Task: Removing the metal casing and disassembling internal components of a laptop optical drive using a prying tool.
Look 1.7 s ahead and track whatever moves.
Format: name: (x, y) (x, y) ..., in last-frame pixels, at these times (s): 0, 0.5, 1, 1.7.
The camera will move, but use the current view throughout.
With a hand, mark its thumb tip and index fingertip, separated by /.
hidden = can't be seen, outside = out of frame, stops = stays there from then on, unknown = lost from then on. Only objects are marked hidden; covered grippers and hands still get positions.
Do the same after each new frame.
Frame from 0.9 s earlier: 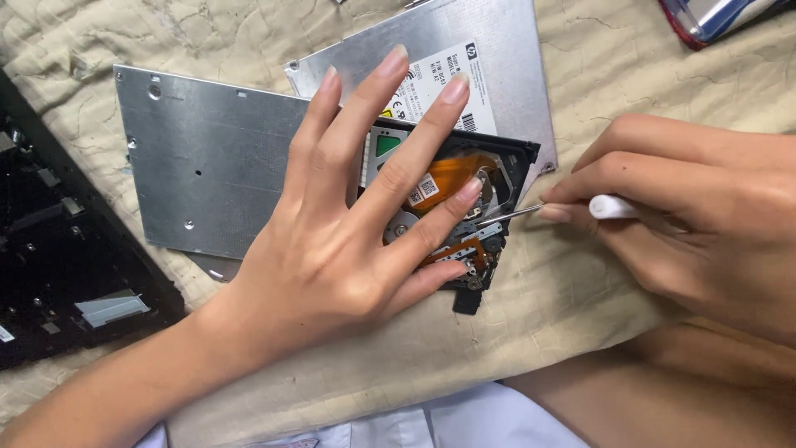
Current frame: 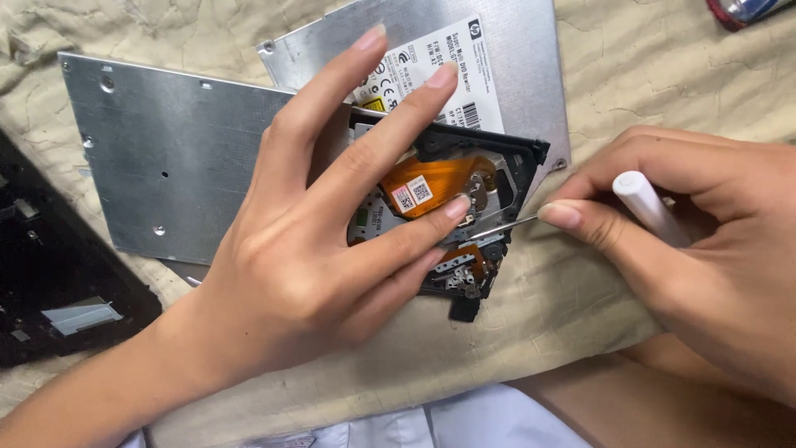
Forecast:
white-handled screwdriver: (650, 208) (641, 186) (672, 164) (670, 188)
thin metal guide rod: (502, 228) (503, 209) (520, 199) (525, 212)
laser pickup assembly with orange ribbon cable: (460, 199) (460, 199) (463, 188) (445, 193)
left hand: (440, 235)/(456, 206) (452, 225)/(462, 193) (458, 236)/(466, 194) (457, 201)/(493, 167)
right hand: (560, 205)/(559, 208) (556, 199)/(556, 195) (571, 184)/(571, 185) (574, 203)/(566, 209)

